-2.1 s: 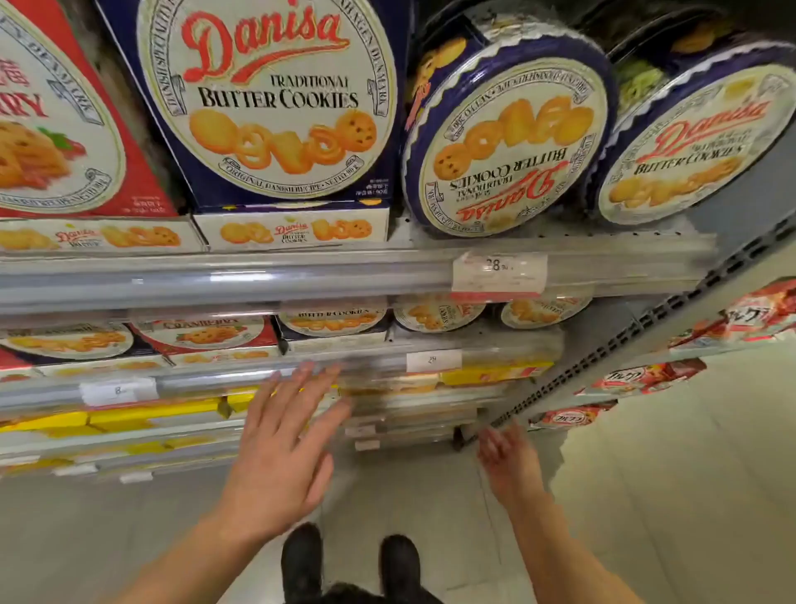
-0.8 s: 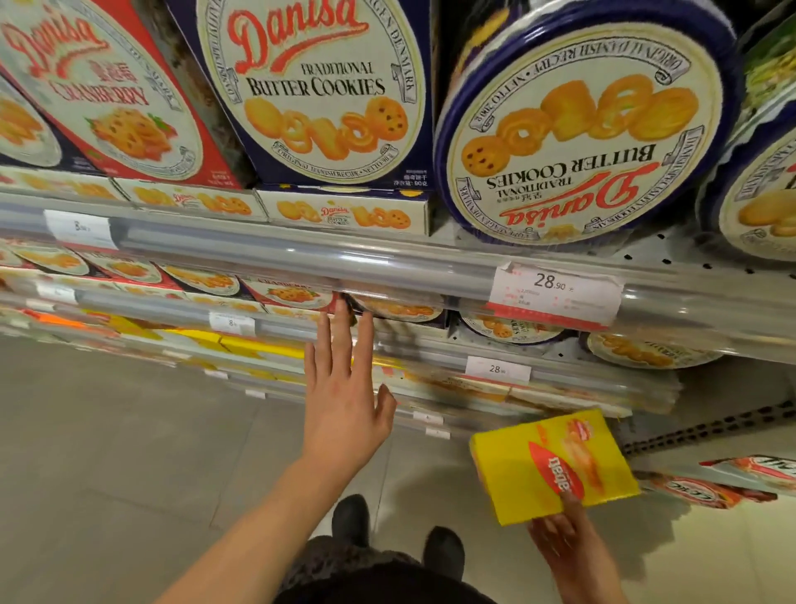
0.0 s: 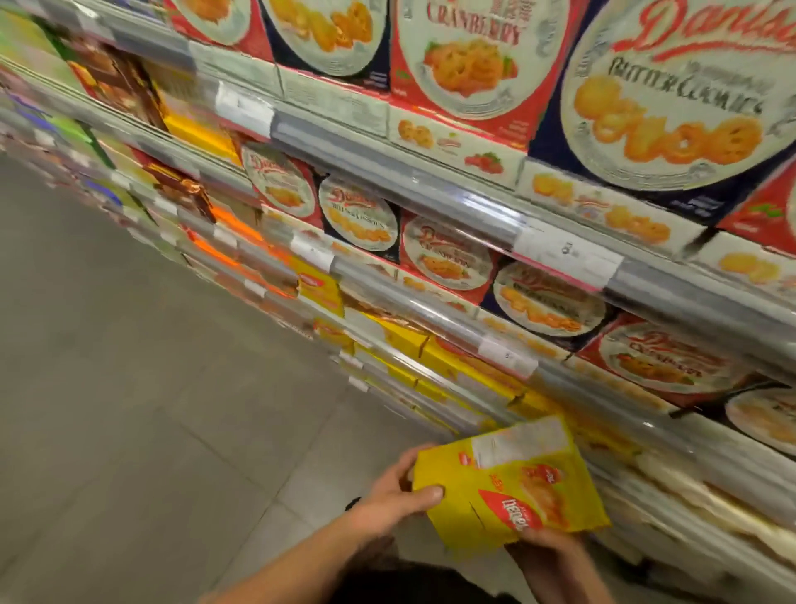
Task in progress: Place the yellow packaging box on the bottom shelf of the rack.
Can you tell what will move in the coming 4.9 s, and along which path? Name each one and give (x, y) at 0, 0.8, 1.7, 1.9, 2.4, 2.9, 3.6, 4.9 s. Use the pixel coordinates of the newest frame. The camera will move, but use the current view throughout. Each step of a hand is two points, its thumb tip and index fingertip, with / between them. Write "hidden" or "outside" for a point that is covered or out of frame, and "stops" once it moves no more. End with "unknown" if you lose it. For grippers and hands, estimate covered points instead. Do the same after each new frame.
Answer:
yellow Nabati wafer box: (510, 486) (306, 348) (302, 313) (300, 311) (304, 318) (296, 325) (290, 329) (347, 318)
white biscuit box: hidden hidden (362, 308) (363, 309) (368, 315) (370, 318) (382, 360) (356, 409)
left hand: (446, 498)/(430, 461) (305, 367)/(291, 330) (290, 326)/(296, 298) (294, 322)/(302, 297) (292, 333)/(301, 303) (288, 335)/(308, 302) (279, 336)/(304, 304) (314, 301)/(307, 296)
right hand: (514, 529)/(504, 487) (416, 370)/(420, 357) (382, 326)/(397, 314) (388, 327)/(401, 314) (408, 322)/(409, 331) (403, 320)/(402, 323) (416, 370)/(424, 376) (355, 378)/(381, 339)

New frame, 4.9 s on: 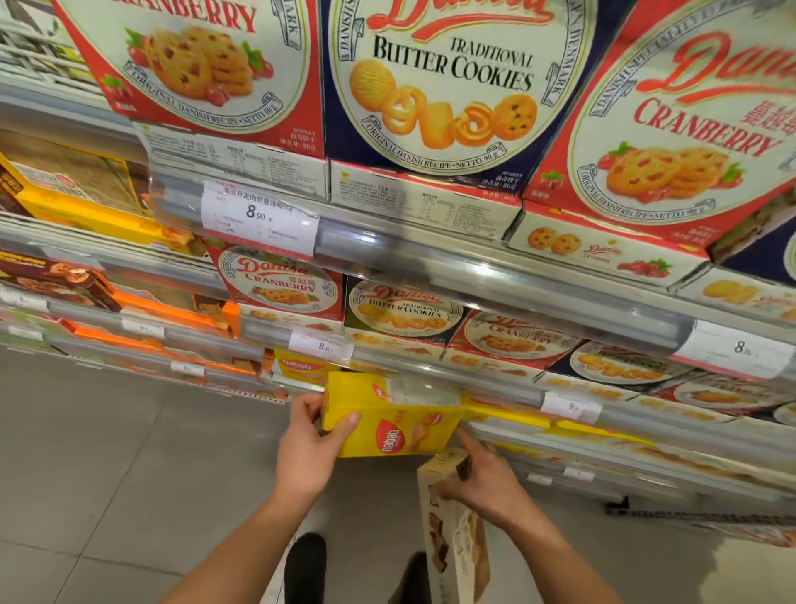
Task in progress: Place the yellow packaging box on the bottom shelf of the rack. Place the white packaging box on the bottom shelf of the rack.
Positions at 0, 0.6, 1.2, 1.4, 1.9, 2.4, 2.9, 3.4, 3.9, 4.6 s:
yellow Nabati wafer box: (392, 416) (405, 401) (403, 396) (401, 395) (406, 391) (410, 393) (398, 391) stops
white biscuit box: (453, 529) (426, 487) (417, 494) (416, 491) (415, 480) (422, 484) (505, 543) (575, 580) (521, 483) (528, 474)
left hand: (357, 414)/(330, 401) (364, 399)/(338, 371) (357, 410)/(345, 375) (360, 411)/(342, 372) (367, 398)/(356, 377) (393, 394)/(376, 373) (463, 568)/(458, 502) (550, 592)/(537, 535) (491, 506)/(500, 460) (500, 491)/(503, 450)
right hand: (435, 490)/(437, 427) (424, 457)/(443, 416) (421, 449)/(452, 414) (420, 443)/(453, 412) (422, 444)/(456, 403) (427, 446)/(456, 399) (555, 553)/(561, 559) outside (604, 473)/(603, 449) (563, 433)/(562, 427)

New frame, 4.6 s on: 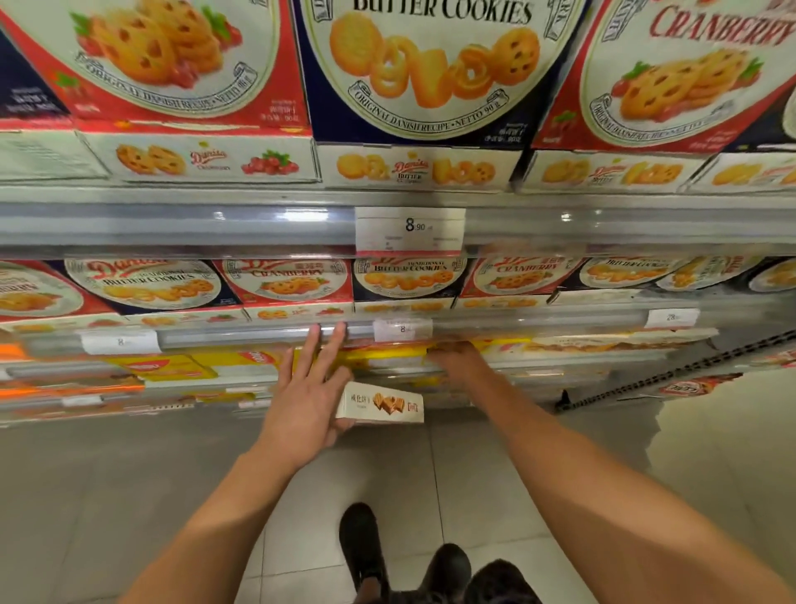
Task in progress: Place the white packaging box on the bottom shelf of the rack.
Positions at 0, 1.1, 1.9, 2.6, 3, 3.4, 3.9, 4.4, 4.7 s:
white biscuit box: (379, 405) (549, 387) (695, 354) (671, 335) (664, 333) stops
left hand: (349, 428)/(343, 390) (572, 403)/(562, 372) (650, 393)/(666, 329) (664, 384)/(666, 329) (666, 384)/(666, 336) (662, 387)/(657, 338) (671, 383)/(663, 340) (675, 388)/(660, 348) (679, 386)/(660, 350)
right hand: (423, 356)/(431, 350) (637, 399)/(615, 390) (788, 366)/(769, 373) (758, 331)/(747, 348) (743, 326)/(737, 340) (735, 319)/(719, 330) (717, 320)/(701, 330) (718, 343)/(712, 343) (702, 371)/(708, 325)

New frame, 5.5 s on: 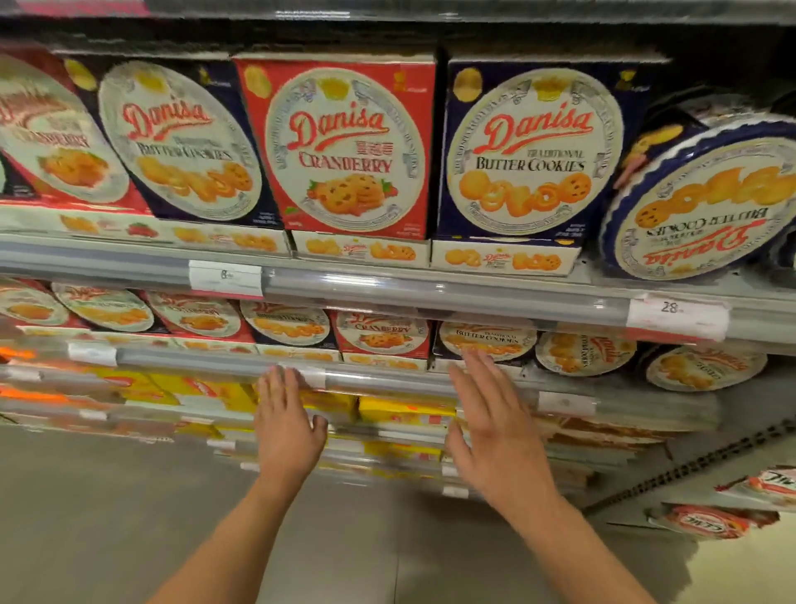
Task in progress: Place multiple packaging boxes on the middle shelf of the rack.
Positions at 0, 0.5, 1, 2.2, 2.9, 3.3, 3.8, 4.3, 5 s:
red Danisa cranberry cookie box: (382, 334) (377, 333) (384, 342) (184, 442) (131, 369) (77, 332) (77, 317) (83, 308) (97, 306)
blue Danisa butter cookie box: (102, 308) (102, 308) (102, 308) (80, 307) (80, 418) (104, 411) (97, 412) stops
left hand: (320, 421)/(290, 375) (294, 430)/(279, 369) (294, 430)/(285, 368) (87, 362)/(55, 296) (53, 451)/(64, 413) (92, 423)/(106, 395) (85, 423)/(95, 398) (82, 420)/(96, 394) (82, 420)/(98, 390)
right hand: (451, 419)/(453, 365) (383, 339)/(404, 336) (406, 354)/(391, 316) (196, 486)/(165, 417) (136, 388)/(123, 346) (86, 352)/(65, 307) (88, 334)/(68, 292) (90, 315)/(82, 289) (101, 304)/(109, 297)

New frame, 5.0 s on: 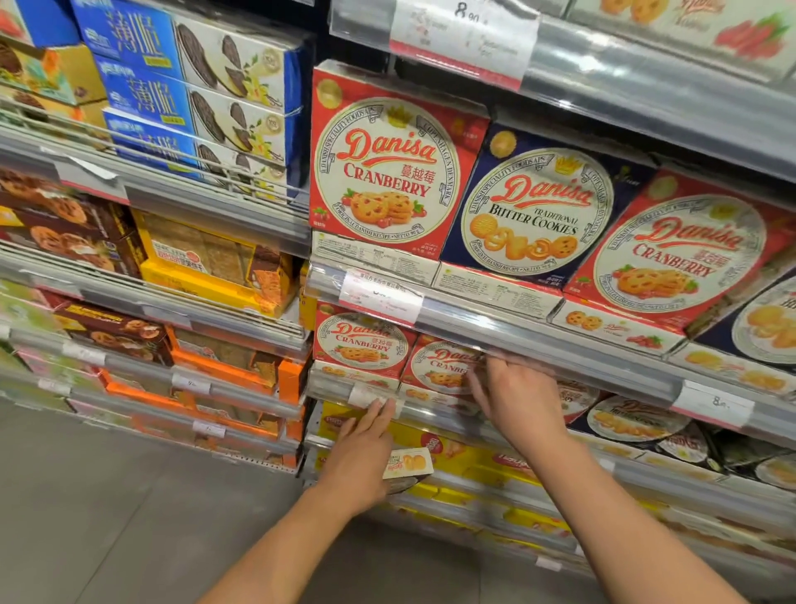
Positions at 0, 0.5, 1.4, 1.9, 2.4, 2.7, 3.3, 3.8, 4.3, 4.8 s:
red Danisa cranberry cookie box: (448, 367) (464, 371) stops
blue Danisa butter cookie box: (402, 468) (443, 475) outside outside outside outside outside outside stops
left hand: (387, 481)/(392, 447) (432, 479)/(425, 439) (784, 527)/(750, 471) (673, 452)/(694, 386) (673, 455)/(697, 388) (678, 459)/(700, 389) (659, 458)/(700, 389) (658, 458)/(696, 389) (663, 461)/(697, 389) (659, 465)/(693, 390)
right hand: (475, 372)/(493, 370) (499, 493)/(497, 438) (748, 563)/(773, 510) (792, 499)/outside (765, 476)/(776, 444) (736, 468)/(756, 442) (727, 470)/(745, 469) (754, 507)/(756, 471) outside outside

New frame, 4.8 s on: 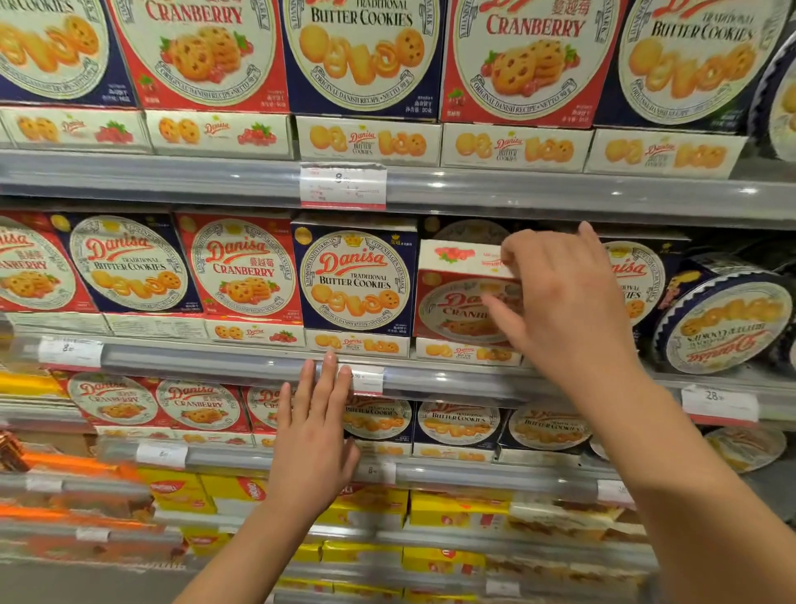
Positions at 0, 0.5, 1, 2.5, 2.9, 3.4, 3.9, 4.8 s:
red Danisa cranberry cookie box: (473, 293) (434, 412) (289, 443) (84, 277) (85, 273) (121, 264) (128, 261) (120, 263)
blue Danisa butter cookie box: (128, 262) (128, 262) (146, 267) (161, 437) (170, 436) (167, 438) (163, 439) (191, 432)
left hand: (353, 446)/(340, 369) (289, 413)/(288, 355) (123, 306)/(97, 240) (126, 453)/(126, 425) (134, 462)/(121, 423) (136, 459)/(123, 425) (128, 461)/(121, 429) (161, 432)/(190, 385)
right hand: (490, 299)/(511, 257) (442, 397)/(444, 350) (286, 427)/(303, 385) (92, 278)/(95, 241) (85, 257)/(95, 227) (136, 276)/(135, 211) (140, 275)/(148, 213) (166, 427)/(175, 376)

